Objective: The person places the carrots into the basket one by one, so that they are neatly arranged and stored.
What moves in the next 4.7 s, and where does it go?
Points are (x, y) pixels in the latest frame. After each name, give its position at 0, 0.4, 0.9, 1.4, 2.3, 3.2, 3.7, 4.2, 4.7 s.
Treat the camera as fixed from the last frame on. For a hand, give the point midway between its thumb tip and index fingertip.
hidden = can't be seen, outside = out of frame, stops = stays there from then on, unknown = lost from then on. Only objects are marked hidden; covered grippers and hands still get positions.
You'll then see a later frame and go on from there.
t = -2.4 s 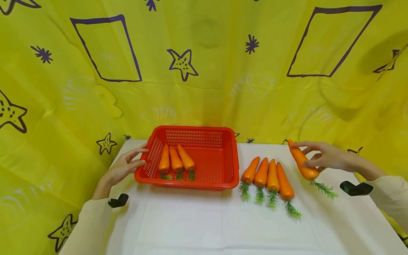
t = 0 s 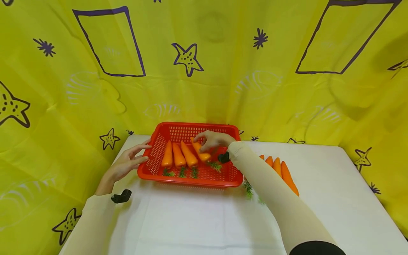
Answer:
right hand: (199, 148) (196, 151) (195, 152) (196, 151) (213, 138) (292, 146) (305, 156) (296, 164) (290, 174)

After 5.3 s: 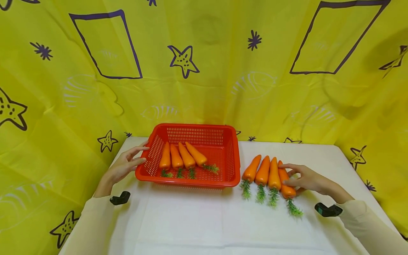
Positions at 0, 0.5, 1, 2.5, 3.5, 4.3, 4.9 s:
orange toy carrot: (286, 181) (286, 181) (289, 184) (291, 150) (231, 132) (205, 145) (204, 153)
right hand: (285, 176) (284, 176) (287, 178) (291, 144) (229, 126) (203, 142) (202, 149)

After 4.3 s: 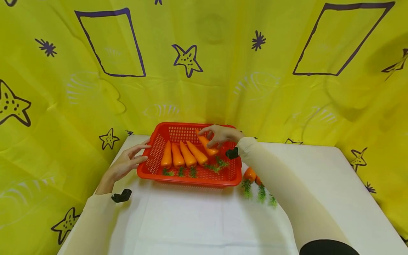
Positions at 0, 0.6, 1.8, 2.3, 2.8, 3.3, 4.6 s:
orange toy carrot: (207, 145) (206, 152) stops
right hand: (205, 141) (203, 149) (202, 152) (204, 147) (212, 142) (244, 142) (289, 156)

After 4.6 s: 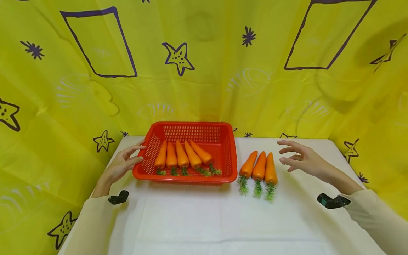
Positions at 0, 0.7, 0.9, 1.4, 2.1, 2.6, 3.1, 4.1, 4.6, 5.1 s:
orange toy carrot: (270, 170) (270, 169) (270, 168) (270, 168) (272, 169) (279, 161) (280, 154) (225, 134) (189, 137) (168, 145)
right hand: (282, 151) (273, 160) (271, 162) (269, 164) (271, 164) (279, 156) (280, 150) (224, 128) (188, 132) (167, 138)

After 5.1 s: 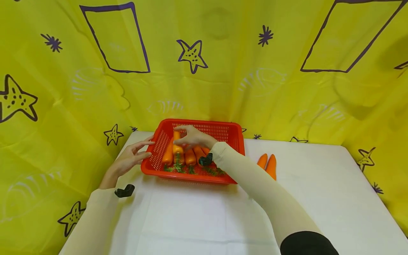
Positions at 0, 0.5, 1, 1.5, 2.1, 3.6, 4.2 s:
right hand: (176, 136) (170, 140) (169, 142) (170, 142) (180, 145) (290, 159) (290, 161)

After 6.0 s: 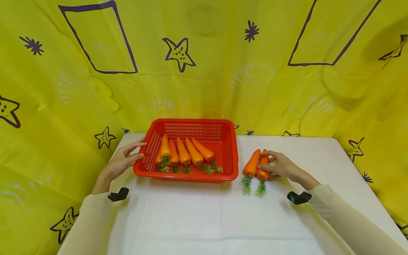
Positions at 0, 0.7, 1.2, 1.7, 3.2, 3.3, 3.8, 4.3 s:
orange toy carrot: (263, 166) (264, 167) (269, 162) (274, 152) (229, 136) (222, 136) (192, 140) (180, 145)
right hand: (263, 162) (264, 163) (268, 160) (274, 149) (229, 134) (221, 134) (191, 138) (178, 141)

